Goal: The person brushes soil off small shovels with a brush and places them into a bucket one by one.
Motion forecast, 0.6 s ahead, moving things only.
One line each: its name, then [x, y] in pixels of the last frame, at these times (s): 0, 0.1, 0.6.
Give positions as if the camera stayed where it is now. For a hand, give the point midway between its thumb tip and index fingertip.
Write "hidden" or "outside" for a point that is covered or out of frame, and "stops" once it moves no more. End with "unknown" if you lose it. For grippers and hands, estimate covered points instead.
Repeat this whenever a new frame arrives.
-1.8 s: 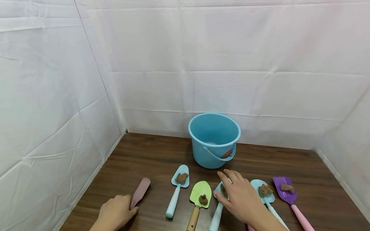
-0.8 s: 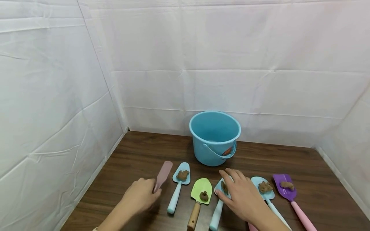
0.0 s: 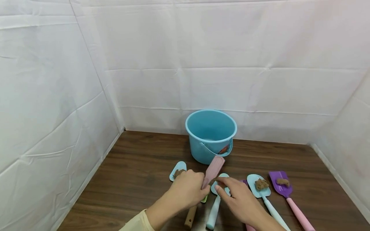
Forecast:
pink scrubbing brush: [210, 175] [218, 177] [226, 177]
left hand: [205, 185] [212, 188] [226, 192]
right hand: [214, 180] [216, 182] [225, 183]

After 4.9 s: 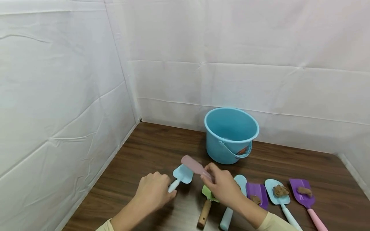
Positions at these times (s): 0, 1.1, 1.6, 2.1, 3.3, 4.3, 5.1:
pink scrubbing brush: [201, 170] [193, 180] [204, 163] [200, 169] [211, 162] [211, 164] [191, 184]
light blue pointed shovel: [179, 180] [177, 180] [179, 179] [179, 179] [179, 179] [176, 172] [179, 170]
left hand: [172, 189] [171, 186] [171, 188] [171, 188] [170, 189] [168, 183] [172, 178]
right hand: [203, 172] [200, 179] [207, 166] [205, 173] [215, 164] [215, 167] [197, 185]

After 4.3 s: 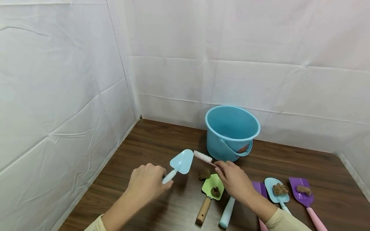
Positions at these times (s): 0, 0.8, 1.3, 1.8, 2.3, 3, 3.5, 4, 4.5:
pink scrubbing brush: [211, 162] [191, 182] [205, 167] [192, 181] [209, 161] [208, 163] [198, 176] [210, 166] [207, 170]
light blue pointed shovel: [176, 170] [179, 168] [178, 171] [180, 167] [180, 168] [184, 168] stops
left hand: [168, 181] [172, 176] [171, 178] [173, 175] [172, 177] [177, 176] stops
right hand: [215, 165] [198, 183] [209, 170] [200, 181] [212, 165] [212, 167] [204, 177] [214, 170] [210, 172]

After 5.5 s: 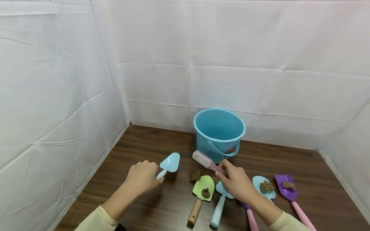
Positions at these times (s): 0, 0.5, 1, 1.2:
pink scrubbing brush: [211, 166] [217, 169] [221, 171] [221, 172]
right hand: [217, 170] [224, 175] [228, 178] [228, 178]

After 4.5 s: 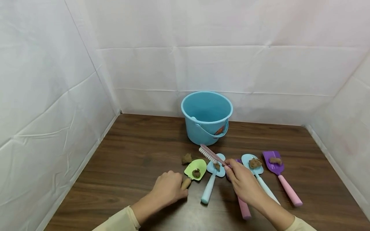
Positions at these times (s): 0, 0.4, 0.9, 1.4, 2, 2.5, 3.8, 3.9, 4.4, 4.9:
pink scrubbing brush: [218, 159] [204, 166] [196, 165] [191, 168] [199, 158] [199, 160] [192, 165] [198, 162] [207, 155] [208, 155]
green shovel with wooden handle: [190, 178] [184, 170] [175, 168] [174, 169] [173, 170] [173, 171] [174, 170] [174, 171] [174, 172] [172, 169]
round brown soil clump: [197, 173] [191, 168] [187, 162] [183, 156] [189, 172] stops
left hand: [183, 186] [174, 178] [165, 177] [163, 178] stops
right hand: [224, 165] [211, 171] [202, 167] [198, 168] [203, 162] [204, 162] [199, 167] [203, 163] [213, 159] [214, 162]

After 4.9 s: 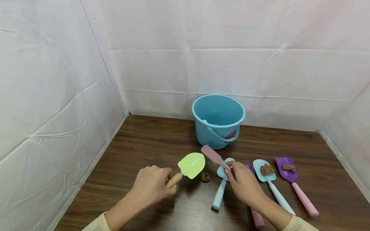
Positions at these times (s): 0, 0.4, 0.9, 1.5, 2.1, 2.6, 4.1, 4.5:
pink scrubbing brush: [219, 159] [219, 163] [201, 176] [213, 166] [199, 179] [219, 164] [219, 164] [201, 181]
green shovel with wooden handle: [183, 173] [182, 170] [184, 165] [187, 168] [190, 168] [187, 168] [187, 171] [190, 172]
left hand: [171, 182] [172, 179] [175, 175] [177, 178] [180, 177] [177, 177] [177, 180] [180, 181]
right hand: [225, 167] [225, 168] [210, 180] [218, 171] [210, 181] [223, 169] [224, 170] [211, 183]

